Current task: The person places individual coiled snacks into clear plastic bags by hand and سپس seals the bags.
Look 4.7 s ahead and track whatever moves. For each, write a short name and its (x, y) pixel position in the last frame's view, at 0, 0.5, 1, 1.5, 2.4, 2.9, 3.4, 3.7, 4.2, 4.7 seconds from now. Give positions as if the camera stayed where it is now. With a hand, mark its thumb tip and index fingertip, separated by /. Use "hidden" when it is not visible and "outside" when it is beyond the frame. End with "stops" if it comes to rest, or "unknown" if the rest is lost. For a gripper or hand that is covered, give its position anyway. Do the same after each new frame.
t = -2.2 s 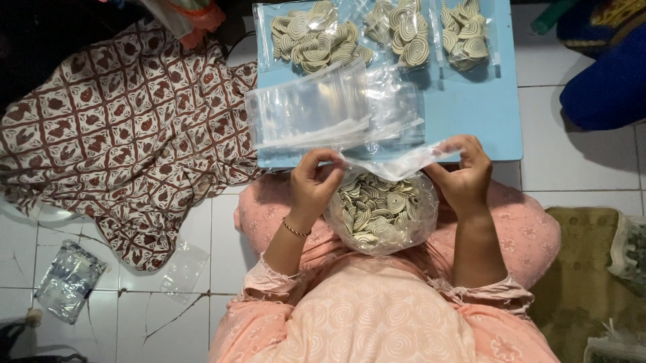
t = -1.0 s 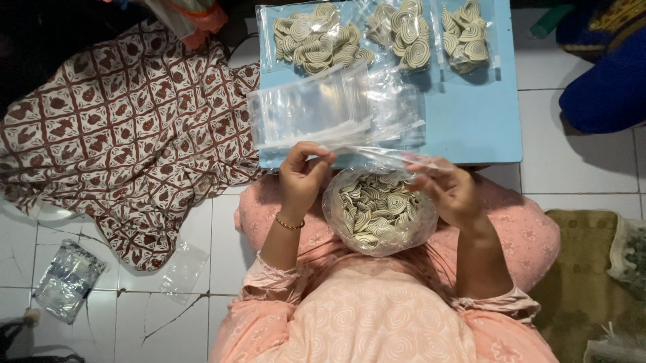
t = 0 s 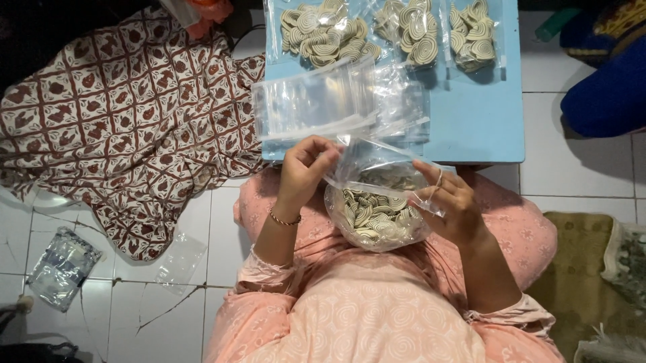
clear plastic bag: (384, 171) (378, 175) (393, 171) (398, 169) (389, 176) (391, 164) (392, 179) (393, 177) (377, 182) (375, 178)
left hand: (340, 154)/(337, 149) (329, 153)/(310, 111) (356, 166)/(342, 152) (346, 161)/(341, 156) (313, 148)/(305, 126) (343, 152)/(337, 128) (342, 158)/(344, 153) (346, 154)/(348, 151) (379, 196)/(370, 124) (344, 198)/(324, 137)
right hand: (410, 199)/(410, 196) (412, 206)/(416, 203) (424, 197)/(415, 196) (434, 196)/(419, 175) (414, 216)/(400, 201) (439, 223)/(425, 173) (428, 230)/(413, 183) (419, 243)/(397, 201) (398, 251)/(383, 214) (404, 238)/(386, 210)

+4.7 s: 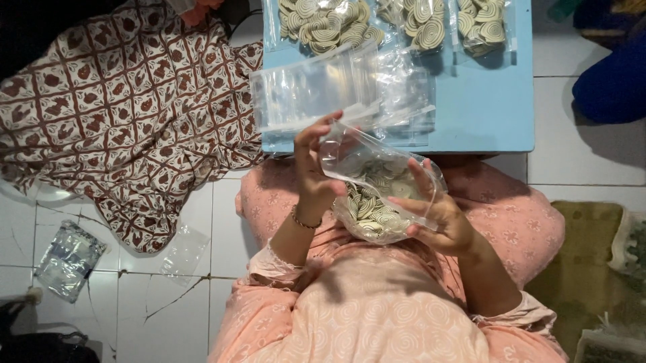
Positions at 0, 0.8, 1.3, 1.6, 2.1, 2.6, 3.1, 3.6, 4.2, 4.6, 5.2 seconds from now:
clear plastic bag: (378, 169) (378, 176) (387, 168) (399, 161) (390, 162) (377, 165) (380, 164) (398, 181) (400, 174) (395, 169) (374, 165)
left hand: (345, 191)/(323, 127) (330, 168)/(327, 159) (338, 157)/(334, 153) (339, 145)/(342, 146) (357, 153)/(336, 134) (323, 159)/(319, 156) (372, 201)/(363, 121) (395, 231)/(427, 154) (406, 208)/(426, 141) (410, 207)/(422, 137) (396, 194)/(385, 123)
right hand: (407, 231)/(389, 203) (425, 219)/(405, 202) (437, 208)/(408, 192) (455, 202)/(423, 164) (420, 214)/(400, 183) (421, 207)/(393, 192) (392, 209)/(386, 185) (387, 219)/(397, 201) (412, 198)/(405, 191) (408, 192)/(408, 191) (384, 201)/(383, 191)

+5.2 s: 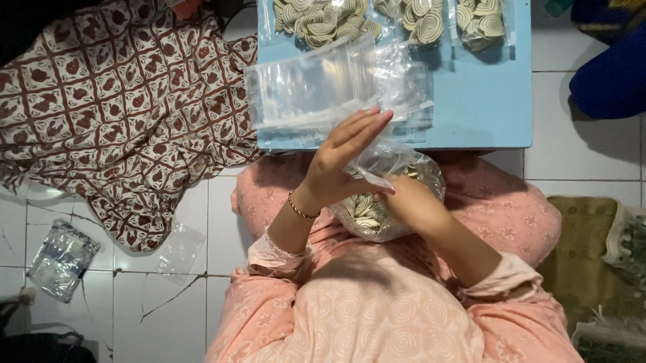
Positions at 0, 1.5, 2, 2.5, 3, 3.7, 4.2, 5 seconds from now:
clear plastic bag: (376, 163) (375, 164) (383, 163) (366, 166) (353, 172) (354, 169) (362, 159) (372, 164)
left hand: (398, 193)/(387, 121) (402, 186)/(386, 132) (408, 188)/(379, 126) (395, 183)/(328, 134) (389, 193)/(284, 181) (389, 188)/(287, 172) (399, 184)/(316, 144) (408, 183)/(344, 141)
right hand: (383, 198)/(382, 189) (449, 169)/(462, 153) (432, 171)/(415, 153) (396, 197)/(399, 200) (393, 186)/(400, 186) (395, 193)/(395, 197) (458, 164)/(459, 150) (414, 179)/(412, 171)

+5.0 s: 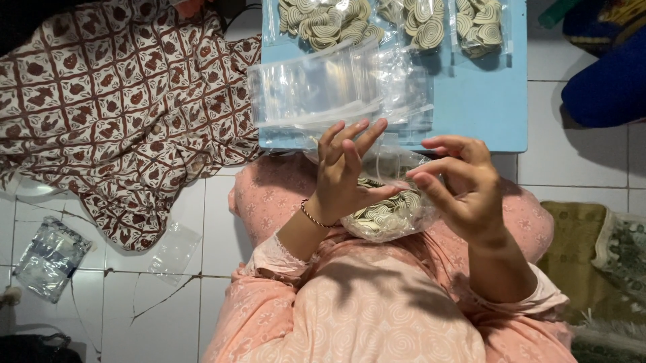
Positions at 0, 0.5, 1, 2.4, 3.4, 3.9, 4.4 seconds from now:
clear plastic bag: (376, 163) (367, 172) (358, 178) (375, 179) (332, 174) (343, 181) (350, 185)
coiled snack: hidden hidden hidden hidden hidden (389, 176) (414, 165)
left hand: (409, 183)/(351, 140) (400, 190)/(321, 149) (386, 219)/(284, 182) (404, 206)/(394, 130) (258, 137)/(327, 79) (287, 124)/(370, 97) (310, 130)/(385, 108)
right hand: (416, 179)/(414, 171) (397, 190)/(395, 181) (355, 205)/(368, 191) (401, 163)/(405, 164) (380, 213)/(382, 203) (389, 188)/(386, 182) (425, 155)/(420, 152)

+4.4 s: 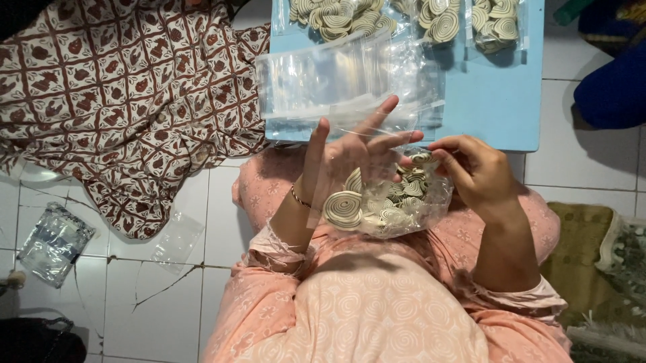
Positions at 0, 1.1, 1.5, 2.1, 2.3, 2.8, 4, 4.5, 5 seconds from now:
clear plastic bag: (358, 179) (373, 193) (365, 161) (372, 131) (376, 132) (383, 137) (391, 140) (391, 142) (400, 147)
coiled snack: (424, 161) (382, 188) (384, 146) (386, 131) (391, 132) (398, 144) (414, 160) (411, 159) (397, 161)
left hand: (320, 122)/(396, 101) (380, 138)/(441, 156) (340, 113)/(412, 137) (360, 136)/(353, 121) (363, 136)/(354, 121) (369, 136)/(368, 129) (362, 133)/(370, 139) (362, 133)/(373, 125) (375, 144)/(385, 146)
right hand: (435, 152)/(431, 148) (434, 164)/(400, 170) (451, 156)/(425, 158) (435, 159)/(419, 140) (424, 150)/(432, 131) (411, 162)/(418, 144) (435, 176)/(435, 169) (432, 178)/(444, 154) (419, 181)/(408, 157)

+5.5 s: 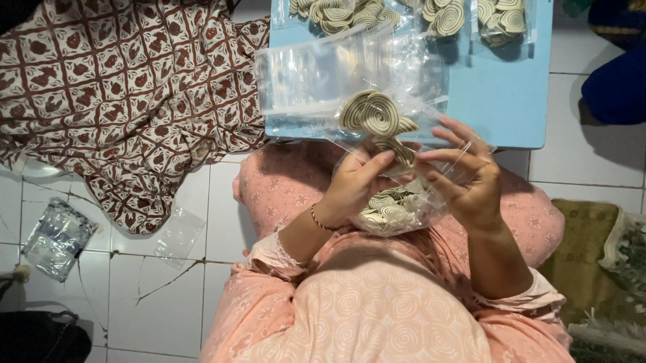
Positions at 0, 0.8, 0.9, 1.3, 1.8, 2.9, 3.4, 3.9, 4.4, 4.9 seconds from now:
clear plastic bag: (404, 141) (404, 152) (405, 153) (407, 153) (407, 155) (405, 153) (403, 153) (405, 161) (417, 170) (421, 172)
coiled snack: (398, 151) (404, 159) (404, 160) (402, 162) (403, 161) (399, 158) (397, 164) (391, 170) (399, 185) (403, 184)
left hand: (392, 150)/(400, 140) (361, 138)/(373, 136) (365, 139)/(375, 134) (370, 139)/(376, 133) (376, 144)/(377, 133) (371, 144)/(381, 138) (384, 152)/(387, 138) (365, 154)/(380, 145) (368, 182)/(389, 168) (369, 179)/(381, 137)
right hand: (418, 171)/(423, 155) (425, 172)/(426, 160) (428, 171)/(430, 158) (425, 181)/(426, 160) (421, 180)/(427, 158) (424, 169)/(428, 159) (420, 178)/(418, 163) (433, 186)/(426, 174) (475, 185)/(434, 181) (462, 184)/(440, 184)

